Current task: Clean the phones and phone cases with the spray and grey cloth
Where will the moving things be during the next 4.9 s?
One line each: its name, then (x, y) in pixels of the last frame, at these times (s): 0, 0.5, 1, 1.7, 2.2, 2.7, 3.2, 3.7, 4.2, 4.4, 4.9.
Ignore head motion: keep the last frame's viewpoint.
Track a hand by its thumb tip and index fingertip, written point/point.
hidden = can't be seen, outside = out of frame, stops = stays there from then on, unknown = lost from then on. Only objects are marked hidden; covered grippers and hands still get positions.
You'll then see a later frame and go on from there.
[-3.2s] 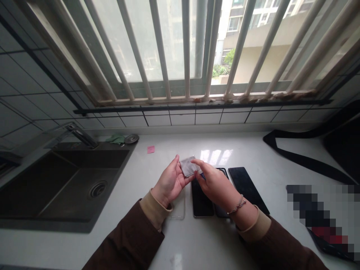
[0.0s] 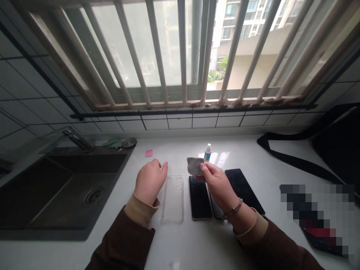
grey cleaning cloth: (195, 166) (195, 167) (196, 171) (199, 163) (186, 167) (178, 180) (195, 170) (185, 170) (177, 191) (182, 186) (189, 168)
clear phone case: (174, 200) (172, 191) (187, 184) (199, 187) (196, 189) (184, 181) (178, 177) (191, 190) (180, 178) (181, 177) (194, 192)
left hand: (167, 164)/(162, 169) (166, 171)/(169, 171) (183, 161)/(186, 162) (183, 162)/(197, 162) (179, 164)/(194, 162) (168, 160)/(187, 161) (162, 156)/(179, 157) (180, 161)/(195, 164) (163, 158)/(178, 159) (163, 157)/(178, 158) (183, 162)/(200, 166)
right hand: (200, 163)/(194, 170) (200, 164)/(196, 171) (201, 164)/(195, 165) (201, 170)/(195, 159) (193, 180)/(184, 166) (186, 189)/(177, 180) (201, 164)/(193, 163) (195, 181)/(182, 170) (188, 196)/(175, 194) (192, 185)/(182, 184) (197, 176)/(188, 166)

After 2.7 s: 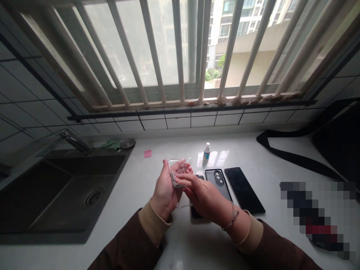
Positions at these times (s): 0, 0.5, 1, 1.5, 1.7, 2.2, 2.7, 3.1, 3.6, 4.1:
grey cleaning cloth: (177, 181) (194, 170) (183, 170) (175, 192) (180, 187) (187, 168) (177, 189) (178, 196) (183, 194) (193, 171)
clear phone case: (179, 183) (173, 179) (186, 193) (176, 180) (177, 179) (190, 195) (180, 185) (173, 183) (175, 183) (182, 196)
left hand: (167, 160)/(186, 160) (160, 156)/(177, 157) (179, 161)/(194, 164) (161, 159)/(177, 159) (161, 158)/(177, 158) (181, 162)/(199, 166) (168, 159)/(185, 161) (161, 159)/(179, 160) (164, 159)/(181, 161) (183, 163)/(194, 159)
right hand: (185, 190)/(175, 181) (199, 164)/(192, 163) (193, 181)/(180, 171) (187, 197)/(173, 195) (190, 185)/(180, 184) (196, 176)/(186, 166) (184, 195)/(180, 191) (184, 195)/(186, 191) (187, 186)/(190, 184) (200, 166)/(201, 161)

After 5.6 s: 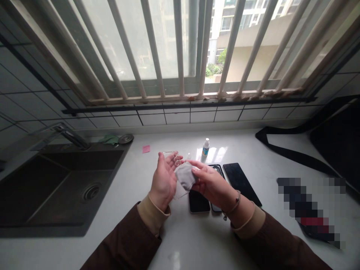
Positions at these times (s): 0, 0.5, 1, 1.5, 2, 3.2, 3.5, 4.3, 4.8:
grey cleaning cloth: (185, 177) (186, 166) (176, 182) (191, 161) (188, 163) (179, 187) (178, 190) (196, 165) (196, 163)
clear phone case: (175, 175) (188, 184) (174, 174) (185, 182) (183, 183) (165, 170) (168, 173) (187, 196) (183, 185)
left hand: (160, 153)/(177, 152) (176, 156)/(194, 158) (160, 152)/(177, 154) (175, 155)/(184, 162) (182, 158)/(189, 163) (149, 152)/(162, 156) (154, 152)/(164, 157) (190, 160)/(207, 172) (177, 154)/(192, 163)
right hand: (192, 169)/(187, 163) (196, 172)/(183, 162) (184, 186)/(174, 180) (198, 167)/(189, 156) (197, 171)/(185, 160) (186, 185)/(178, 188) (183, 188)/(174, 191) (201, 163)/(195, 162) (203, 162)/(196, 159)

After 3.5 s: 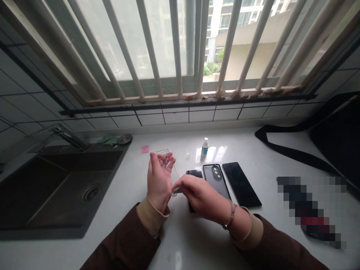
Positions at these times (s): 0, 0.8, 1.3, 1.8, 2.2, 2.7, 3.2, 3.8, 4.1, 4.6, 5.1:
grey cleaning cloth: (175, 191) (194, 165) (194, 163) (187, 167) (182, 176) (182, 181) (179, 189) (181, 192) (200, 162) (186, 165) (195, 158)
clear phone case: (166, 174) (184, 197) (181, 186) (177, 176) (164, 167) (161, 167) (155, 167) (168, 169) (180, 181) (182, 192) (186, 182)
left hand: (151, 153)/(162, 157) (187, 160)/(205, 172) (175, 154)/(190, 164) (167, 158)/(172, 158) (151, 155)/(155, 155) (143, 152)/(155, 151) (149, 154)/(150, 149) (155, 153)/(171, 155) (176, 154)/(192, 162) (191, 166)/(200, 178) (188, 163)/(195, 166)
right hand: (181, 188)/(172, 192) (199, 163)/(193, 162) (201, 162)/(194, 159) (192, 171)/(184, 164) (190, 178)/(181, 173) (184, 174)/(178, 174) (180, 183)/(176, 184) (182, 183)/(178, 184) (206, 157)/(201, 154) (195, 173)/(183, 163) (203, 165)/(192, 155)

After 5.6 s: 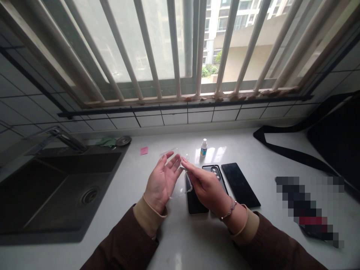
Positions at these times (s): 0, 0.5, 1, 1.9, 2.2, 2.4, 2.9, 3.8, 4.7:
grey cleaning cloth: (183, 167) (181, 181) (204, 155) (170, 193) (180, 179) (202, 157) (178, 174) (182, 184) (172, 194)
clear phone case: (176, 175) (158, 169) (179, 183) (168, 174) (164, 171) (173, 180) (184, 196) (165, 174) (163, 174)
left hand: (167, 156)/(171, 154) (142, 157)/(151, 154) (169, 156)/(187, 158) (151, 159)/(167, 155) (151, 157)/(167, 153) (166, 156)/(183, 157) (176, 159)/(196, 162) (151, 154)/(172, 153) (153, 156)/(167, 152)
right hand: (191, 174)/(181, 161) (185, 179)/(176, 175) (206, 159)/(202, 149) (181, 196)/(164, 190) (190, 174)/(179, 168) (207, 158)/(201, 150) (189, 182)/(174, 170) (191, 176)/(180, 172) (183, 197)/(169, 193)

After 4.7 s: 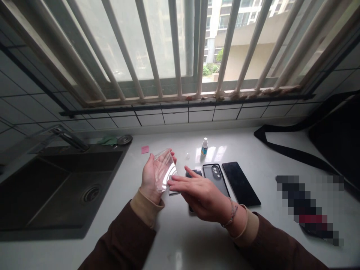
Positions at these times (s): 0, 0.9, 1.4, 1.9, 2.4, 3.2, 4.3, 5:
grey cleaning cloth: (174, 191) (197, 171) (189, 179) (173, 216) (181, 242) (197, 244) hidden hidden
clear phone case: (165, 172) (168, 184) (169, 191) (174, 186) (172, 189) (174, 194) stops
black smartphone: (195, 189) (195, 189) (195, 189) (195, 189) (195, 189) (195, 189) (201, 186) (206, 187)
right hand: (185, 194)/(170, 190) (203, 162)/(194, 162) (193, 175)/(185, 174) (179, 218)/(169, 218) (182, 232)/(179, 239) (197, 263)/(200, 261) (193, 256)/(202, 251) (193, 257)/(202, 251)

